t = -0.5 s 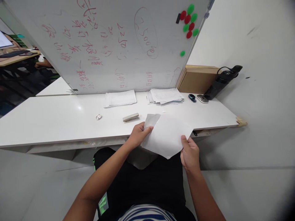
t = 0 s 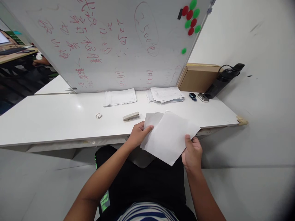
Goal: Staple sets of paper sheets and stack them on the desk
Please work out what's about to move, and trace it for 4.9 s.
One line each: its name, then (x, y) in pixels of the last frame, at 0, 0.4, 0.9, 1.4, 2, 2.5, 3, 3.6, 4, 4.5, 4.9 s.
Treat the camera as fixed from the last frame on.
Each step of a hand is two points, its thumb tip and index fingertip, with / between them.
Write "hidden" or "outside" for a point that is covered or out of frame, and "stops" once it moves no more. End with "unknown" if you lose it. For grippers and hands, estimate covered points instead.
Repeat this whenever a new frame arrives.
set of white paper sheets: (156, 130) (155, 127) (157, 128) (157, 127) (155, 125) (160, 134) (150, 111) (148, 114) (147, 121) (149, 112) (147, 113)
set of white paper sheets: (173, 138) (196, 111) (161, 82) (167, 92) stops
left hand: (153, 126)/(151, 128) (151, 119)/(148, 122) (151, 118)/(148, 121) (150, 117)/(148, 121) (149, 116)/(148, 117) (151, 125)/(152, 123) (144, 114)/(144, 111) (144, 117)/(142, 114) (144, 120)/(141, 114) (143, 114)/(142, 110) (145, 113)/(145, 111)
right hand: (188, 135)/(187, 133) (211, 115)/(206, 113) (166, 84)/(163, 83) (167, 100)/(163, 97) (169, 132)/(178, 125) (166, 136)/(165, 132) (157, 116)/(158, 110) (159, 116)/(158, 116) (155, 121)/(154, 117) (156, 115)/(154, 113) (155, 117)/(154, 109)

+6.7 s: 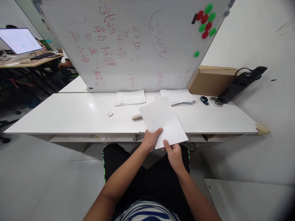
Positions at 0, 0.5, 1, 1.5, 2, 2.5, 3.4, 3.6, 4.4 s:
set of white paper sheets: (163, 122) (171, 132) (159, 148) (165, 116) (156, 119) (168, 149) (161, 128) stops
beige stapler: (137, 117) (137, 117) (137, 117) (137, 117) (137, 117) (137, 117) hidden hidden (145, 113)
left hand: (161, 127)/(159, 124) (173, 146)/(172, 141) (149, 140)/(150, 143) (152, 119)/(151, 118) (149, 118)/(148, 117) (154, 137)/(153, 135) (149, 111)/(148, 107) stops
right hand: (165, 141)/(164, 135) (163, 153)/(164, 139) (173, 143)/(173, 139) (173, 120)/(173, 115) (162, 122)/(162, 119) (180, 161)/(177, 158) (174, 133)/(172, 133) stops

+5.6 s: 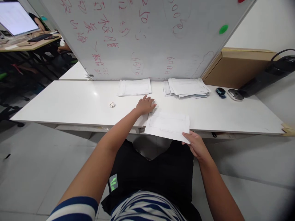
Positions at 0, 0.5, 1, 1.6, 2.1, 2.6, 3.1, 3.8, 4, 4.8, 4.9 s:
set of white paper sheets: (168, 126) (168, 125) (171, 126) (190, 121) (185, 121) (180, 120) (154, 92) (132, 85) (132, 87) stops
right hand: (182, 132)/(180, 132) (181, 133)/(180, 133) (184, 133)/(183, 133) (206, 134)/(204, 130) (201, 134)/(200, 131) (196, 132)/(195, 130) (171, 101)/(172, 101) (146, 86)/(147, 86) (146, 88)/(149, 88) (179, 95)/(177, 93) (179, 94)/(177, 95)

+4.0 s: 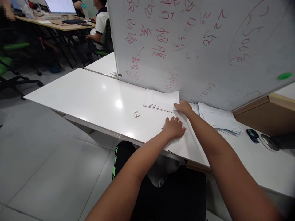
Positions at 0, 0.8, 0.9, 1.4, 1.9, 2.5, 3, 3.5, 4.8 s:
set of white paper sheets: (218, 118) (218, 118) (218, 118) (225, 119) (225, 120) (238, 117) (235, 151) (224, 153) (199, 140)
left hand: (187, 128)/(181, 122) (186, 127)/(181, 123) (185, 127)/(182, 123) (186, 127)/(182, 124) (186, 128)/(182, 124) (189, 122)/(181, 126) (216, 151)/(206, 151) (205, 150)/(190, 152) (191, 146)/(187, 142)
right hand: (174, 104)/(177, 104) (212, 125)/(208, 121) (214, 125)/(208, 123) (214, 123)/(214, 125) (218, 122)/(218, 130) (254, 129)/(253, 142) (287, 186)/(273, 198) (256, 181)/(244, 181) (241, 138)/(225, 131)

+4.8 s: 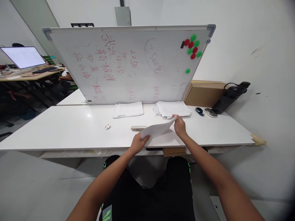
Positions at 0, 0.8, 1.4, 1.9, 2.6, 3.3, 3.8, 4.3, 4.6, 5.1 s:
set of white paper sheets: (158, 129) (160, 128) (160, 127) (160, 129) (151, 128) (161, 131) (162, 131) (161, 131) (160, 130) (160, 126)
single white paper sheet: (172, 109) (172, 109) (171, 109) (179, 89) (175, 124) (162, 132) (162, 132) (162, 131) hidden hidden
right hand: (177, 117)/(172, 116) (165, 115)/(168, 118) (162, 112)/(164, 113) (193, 97)/(193, 96) (188, 135)/(188, 136) (177, 140)/(176, 141) (177, 140)/(176, 141) (174, 140)/(174, 140) (174, 141)/(174, 141) (169, 128)/(169, 124)

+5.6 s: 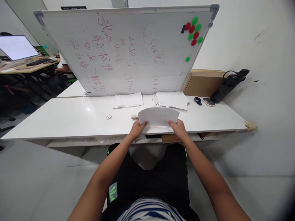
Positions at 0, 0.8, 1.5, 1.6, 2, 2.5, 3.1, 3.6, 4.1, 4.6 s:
set of white paper sheets: (159, 116) (162, 128) (167, 135) (170, 132) (166, 127) (162, 126) stops
beige stapler: (135, 117) (135, 117) (135, 117) (135, 117) (135, 117) (142, 117) stops
left hand: (147, 121)/(147, 122) (152, 125)/(154, 125) (154, 128)/(154, 131) (152, 123)/(153, 126) (142, 104)/(141, 107) (148, 108)/(144, 107) (147, 108)/(144, 108) (147, 108)/(144, 108) (148, 110)/(144, 109) (148, 111)/(145, 108)
right hand: (167, 121)/(166, 120) (171, 149)/(175, 141) (169, 143)/(167, 142) (169, 141)/(168, 143) (165, 135)/(162, 142) (161, 133)/(159, 138) (161, 132)/(159, 137) (160, 133)/(158, 137) stops

